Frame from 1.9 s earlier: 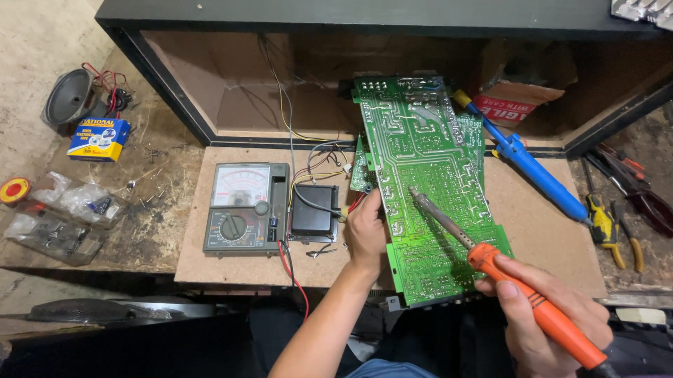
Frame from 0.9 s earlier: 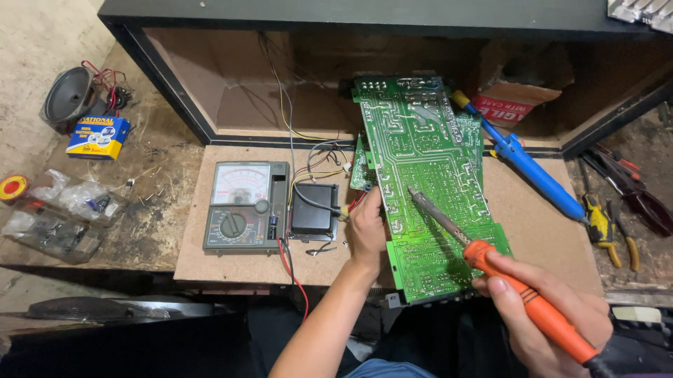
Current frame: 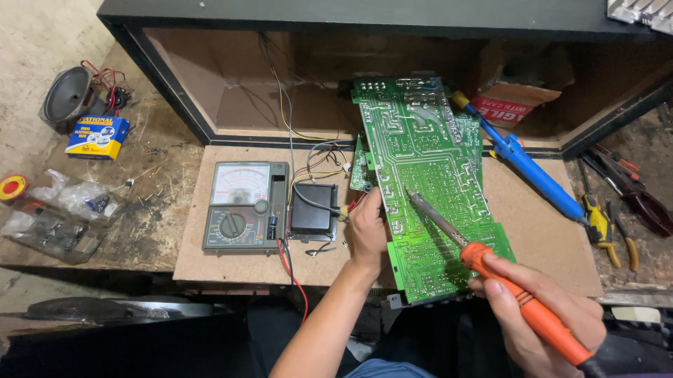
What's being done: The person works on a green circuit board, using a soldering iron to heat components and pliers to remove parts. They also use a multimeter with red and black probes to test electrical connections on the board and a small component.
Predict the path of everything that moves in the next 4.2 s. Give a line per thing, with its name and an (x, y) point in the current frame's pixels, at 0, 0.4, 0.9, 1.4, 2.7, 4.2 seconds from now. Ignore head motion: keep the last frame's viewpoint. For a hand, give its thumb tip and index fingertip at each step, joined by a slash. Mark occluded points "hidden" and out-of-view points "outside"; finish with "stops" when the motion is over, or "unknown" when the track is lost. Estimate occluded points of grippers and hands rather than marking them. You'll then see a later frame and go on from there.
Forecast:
orange soldering iron: (493, 269) (493, 272) (496, 270) (492, 272) (506, 264) (507, 252)
right hand: (490, 283)/(489, 254) (494, 281)/(490, 255) (494, 283)/(489, 252) (490, 281)/(491, 253) (502, 269)/(497, 244) (506, 250)/(505, 235)

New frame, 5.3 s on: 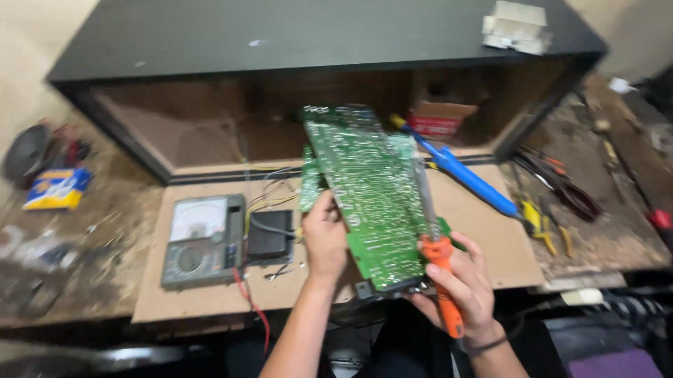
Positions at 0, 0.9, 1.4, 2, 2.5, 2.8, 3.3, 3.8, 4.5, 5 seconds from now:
large green circuit board: (370, 197) (417, 186) (405, 175) (395, 172) (400, 179) (408, 164) (408, 138) (406, 134) (366, 174) (390, 190)
orange soldering iron: (437, 256) (596, 225) (603, 177) (501, 210) (517, 242) (578, 183) (535, 204) (534, 199) (497, 213) (449, 259)
long-nose pliers with dark red handles: (560, 186) (560, 186) (558, 180) (422, 223) (424, 235) (379, 236) (400, 199) (403, 188) (404, 214) (377, 253)
left hand: (358, 213)/(355, 192) (401, 255)/(426, 243) (443, 250)/(434, 209) (431, 244)/(465, 236) (416, 231)/(446, 237) (396, 253)/(405, 244) (399, 214)/(411, 222) (397, 194)/(418, 208) (387, 215)/(404, 234) (366, 245)/(382, 259)
right hand: (408, 294)/(431, 270) (556, 236)/(582, 215) (573, 197)/(597, 177) (446, 259)/(495, 220) (458, 285)/(503, 261) (480, 210)/(563, 200) (481, 152)/(498, 122) (483, 142)/(489, 120) (428, 244)/(486, 225) (415, 315)/(443, 279)

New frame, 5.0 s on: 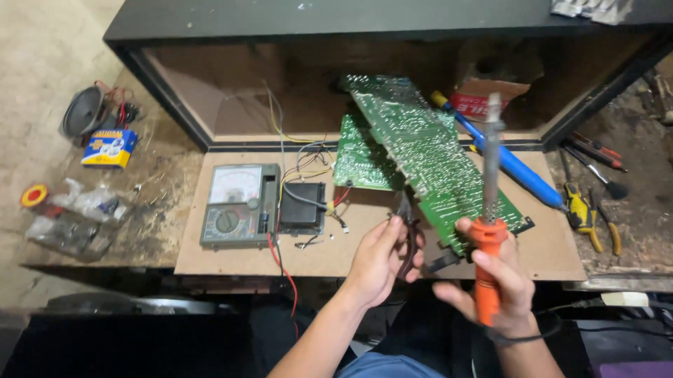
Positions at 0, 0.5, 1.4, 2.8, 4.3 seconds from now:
large green circuit board: (431, 163) (422, 172) (423, 177) (432, 167) (425, 186)
orange soldering iron: (488, 237) (506, 220) (505, 219) (469, 234) outside
long-nose pliers with dark red handles: (408, 229) (403, 229) (401, 249) (352, 260) outside
left hand: (399, 219)/(413, 234) (395, 225)/(398, 245) (392, 228)/(402, 243) (352, 270)/(338, 282) outside
right hand: (445, 290)/(479, 256) (527, 223)/(512, 204) (526, 220)/(510, 202) (439, 269)/(458, 249) (619, 225)/(585, 224)

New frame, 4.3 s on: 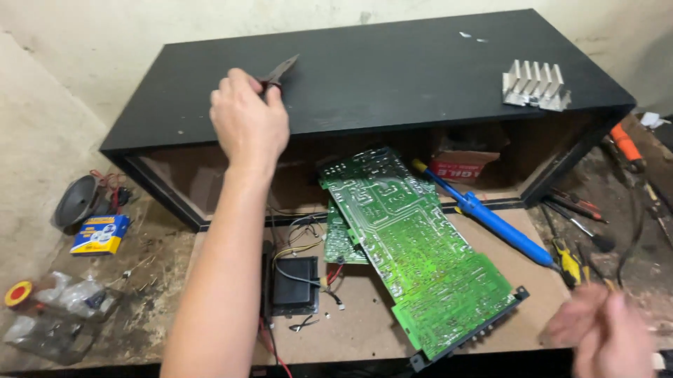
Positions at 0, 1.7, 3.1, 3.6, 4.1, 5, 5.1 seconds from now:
large green circuit board: (415, 250) (527, 97) (390, 38) hidden hidden hidden hidden
long-nose pliers with dark red handles: (269, 81) (238, 115) stops
orange and black utility knife: (576, 205) (576, 205) (576, 205) (572, 202) (591, 244) (464, 318) (514, 329)
tiny electronic component: (374, 298) (374, 298) (374, 298) (374, 298) (388, 300) (414, 304) (415, 305)
left hand: (270, 88)/(258, 91) (365, 187)/(308, 106) (358, 66)/(334, 62) (346, 225)/(350, 211) (373, 308)/(377, 299) (410, 310)/(411, 303) (414, 317)/(413, 310)
right hand: (609, 286)/(577, 283) outside (663, 114)/(649, 126) (572, 204)/(582, 204) (581, 254)/(581, 253) (425, 316)/(417, 308) (432, 302)/(425, 293)

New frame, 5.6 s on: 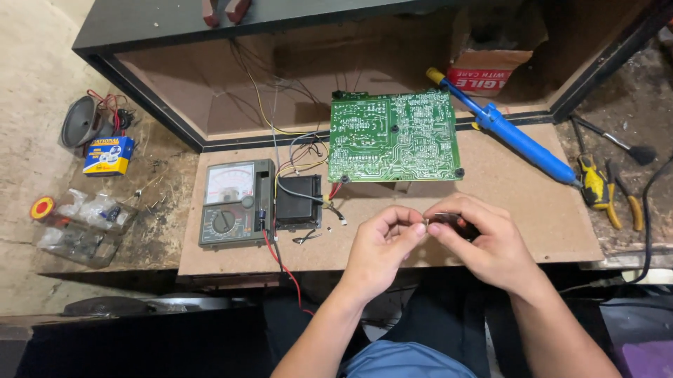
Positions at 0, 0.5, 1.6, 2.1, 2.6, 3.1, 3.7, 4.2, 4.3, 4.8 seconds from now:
long-nose pliers with dark red handles: (223, 11) (223, 11) (223, 11) (223, 11) (223, 11) (223, 11) (223, 11) outside outside (454, 265)
orange and black utility knife: (454, 220) (450, 217) (447, 216) (473, 320) (469, 281) (560, 197) (514, 185) stops
tiny electronic component: (426, 222) (420, 220) (419, 219) hidden hidden hidden hidden hidden hidden (403, 222)
left hand: (424, 228)/(422, 222) (417, 225)/(419, 220) (413, 223)/(412, 215) (407, 232)/(408, 227) (410, 233)/(409, 230) (406, 230)/(407, 229) (391, 234)/(396, 223) (391, 229)/(397, 221) (390, 226)/(395, 219) (394, 228)/(390, 218)
right hand: (428, 228)/(423, 219) (424, 224)/(423, 218) (427, 214)/(423, 207) (468, 285)/(463, 274) (452, 295)/(473, 253) (536, 209)/(558, 173) (264, 44)/(260, 1) (224, 10)/outside outside (446, 287)/(433, 285)

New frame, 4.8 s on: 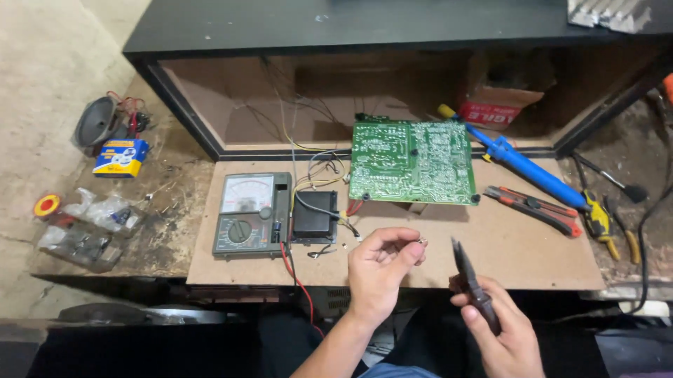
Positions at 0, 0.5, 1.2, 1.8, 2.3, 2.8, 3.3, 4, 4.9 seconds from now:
long-nose pliers with dark red handles: (472, 286) (458, 288) (454, 291) (453, 304) (450, 304) (449, 301) (443, 301) (437, 293) (440, 300)
tiny electronic component: (423, 242) (429, 246) (427, 246) (418, 257) (415, 258) (410, 255) (411, 257) (414, 264) (410, 257)
left hand: (420, 246)/(415, 236) (429, 252)/(425, 244) (424, 250)/(420, 240) (418, 259)/(418, 249) (413, 261)/(413, 252) (409, 260)/(409, 250) (412, 264)/(406, 254) (413, 271)/(408, 265) (410, 266)/(406, 260)
right hand: (468, 306)/(453, 304) (453, 308)/(447, 303) (459, 317)/(444, 320) (476, 332)/(468, 353) (473, 331)/(465, 352) (464, 330)/(454, 345) (440, 322)/(433, 309) (428, 314)/(433, 296) (435, 327)/(429, 317)

